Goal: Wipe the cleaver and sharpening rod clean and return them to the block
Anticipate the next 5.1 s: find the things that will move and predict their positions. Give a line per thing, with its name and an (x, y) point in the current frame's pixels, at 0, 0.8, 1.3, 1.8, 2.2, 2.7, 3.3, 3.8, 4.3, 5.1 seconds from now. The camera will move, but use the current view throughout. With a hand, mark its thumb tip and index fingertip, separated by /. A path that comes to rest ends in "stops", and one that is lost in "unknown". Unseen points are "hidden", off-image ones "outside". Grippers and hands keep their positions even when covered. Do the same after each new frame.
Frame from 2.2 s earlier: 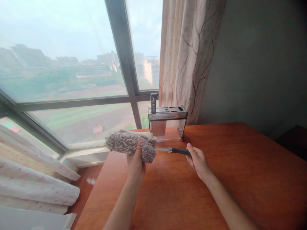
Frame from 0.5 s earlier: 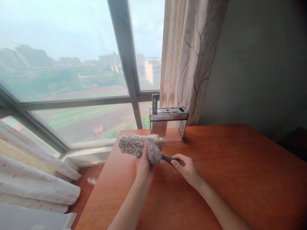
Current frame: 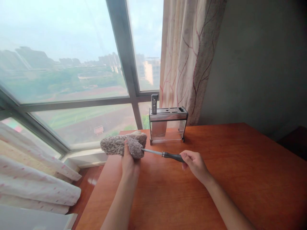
steel sharpening rod with black handle: (160, 153) (167, 149) (170, 148) (177, 143) (171, 145) (164, 150) (168, 148) (163, 152) (172, 147) (164, 151)
fluffy grey cleaning cloth: (123, 144) (119, 145) (120, 144) (119, 143) (135, 142) (130, 143) (129, 143) (137, 144) (119, 143) (139, 144)
left hand: (127, 141)/(129, 138) (121, 142)/(125, 137) (119, 142)/(124, 134) (124, 143)/(125, 138) (141, 145)/(139, 138) (131, 142)/(134, 137) (132, 142)/(134, 137) (141, 143)/(141, 138) (121, 141)/(123, 134) (144, 145)/(142, 139)
right hand: (182, 153)/(181, 163) (189, 147)/(185, 148) (193, 144)/(189, 149) (202, 141)/(197, 146) (194, 144)/(189, 148) (184, 151)/(179, 153) (189, 149)/(183, 150) (178, 159)/(175, 152) (194, 147)/(189, 146) (176, 160)/(173, 155)

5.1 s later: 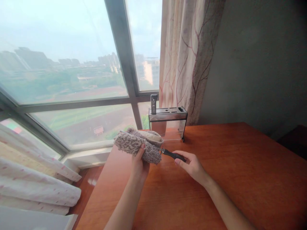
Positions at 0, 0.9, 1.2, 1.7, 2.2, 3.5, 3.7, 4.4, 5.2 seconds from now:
fluffy grey cleaning cloth: (139, 144) (119, 144) (118, 144) (118, 144) (133, 144) (149, 149) (149, 150) (144, 147) (145, 146)
left hand: (144, 145)/(142, 139) (127, 144)/(128, 138) (127, 144)/(126, 138) (124, 144)/(124, 139) (139, 145)/(139, 140) (157, 150)/(154, 145) (157, 149)/(154, 145) (153, 148)/(149, 143) (153, 148)/(149, 144)
right hand: (176, 160)/(173, 154) (187, 152)/(182, 154) (185, 153)/(182, 148) (183, 155)/(179, 151) (176, 161)/(174, 153) (178, 158)/(174, 153) (178, 160)/(172, 154) (174, 160)/(170, 154) (175, 157)/(170, 158)

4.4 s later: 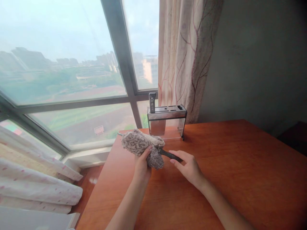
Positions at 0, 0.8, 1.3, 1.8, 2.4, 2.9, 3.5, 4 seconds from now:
steel sharpening rod with black handle: (161, 151) (162, 152) (161, 148) (167, 146) (172, 142) (161, 154) (163, 158) (159, 153)
fluffy grey cleaning cloth: (142, 146) (143, 146) (124, 145) (121, 144) (127, 143) (137, 144) (140, 145) (128, 144)
left hand: (152, 147)/(148, 142) (151, 147)/(148, 143) (131, 142)/(132, 139) (127, 142)/(128, 138) (132, 144)/(132, 137) (143, 144)/(142, 139) (145, 145)/(144, 141) (133, 142)/(135, 138)
right hand: (172, 159)/(168, 153) (173, 156)/(169, 157) (180, 155)/(177, 149) (189, 145)/(189, 154) (194, 142)/(189, 148) (171, 163)/(168, 155) (171, 165)/(167, 158) (176, 162)/(171, 155)

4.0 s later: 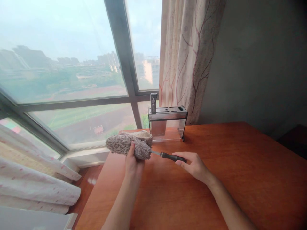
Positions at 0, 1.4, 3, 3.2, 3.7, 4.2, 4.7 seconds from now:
steel sharpening rod with black handle: (160, 154) (171, 151) hidden (226, 144) (216, 128) (201, 131) (209, 127)
fluffy grey cleaning cloth: (129, 144) (146, 147) (176, 149) (193, 141) (196, 149) (188, 155) (195, 154)
left hand: (134, 142)/(136, 138) (154, 148)/(152, 143) (172, 160)/(171, 151) (165, 152)/(164, 149) (183, 170)/(183, 176) (186, 174)/(183, 180) (191, 181)/(191, 189)
right hand: (176, 163)/(172, 156) (181, 153)/(178, 149) unknown

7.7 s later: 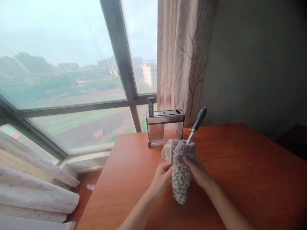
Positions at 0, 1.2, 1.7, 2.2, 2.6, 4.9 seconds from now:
steel sharpening rod with black handle: (192, 134) (194, 142) (195, 140) (192, 138) (202, 137) (192, 158)
fluffy grey cleaning cloth: (179, 166) hidden hidden (195, 153) (193, 152) (193, 167)
left hand: (177, 166)/(182, 173) (172, 164)/(174, 173) (173, 162)/(176, 173) (173, 163)/(174, 169) (172, 164)/(173, 171) (161, 159)/(162, 168)

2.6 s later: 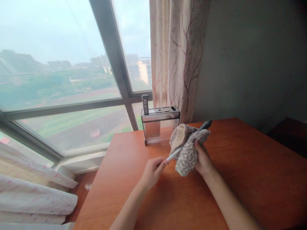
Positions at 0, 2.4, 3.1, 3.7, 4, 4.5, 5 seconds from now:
steel sharpening rod with black handle: (197, 133) (187, 154) (188, 148) (183, 143) (185, 146) (184, 156) (185, 146)
fluffy grey cleaning cloth: (188, 148) (188, 163) (186, 159) (182, 157) (184, 160) (187, 167) (184, 158)
left hand: (167, 162)/(168, 168) (156, 157)/(158, 166) (158, 157)/(158, 159) (161, 158)/(163, 163) (162, 159)/(164, 165) (158, 160)/(159, 159) (160, 159)/(164, 164)
right hand: (195, 141)/(191, 139) (191, 152)/(189, 152) (191, 147)/(189, 145) (190, 146)/(187, 145) unknown

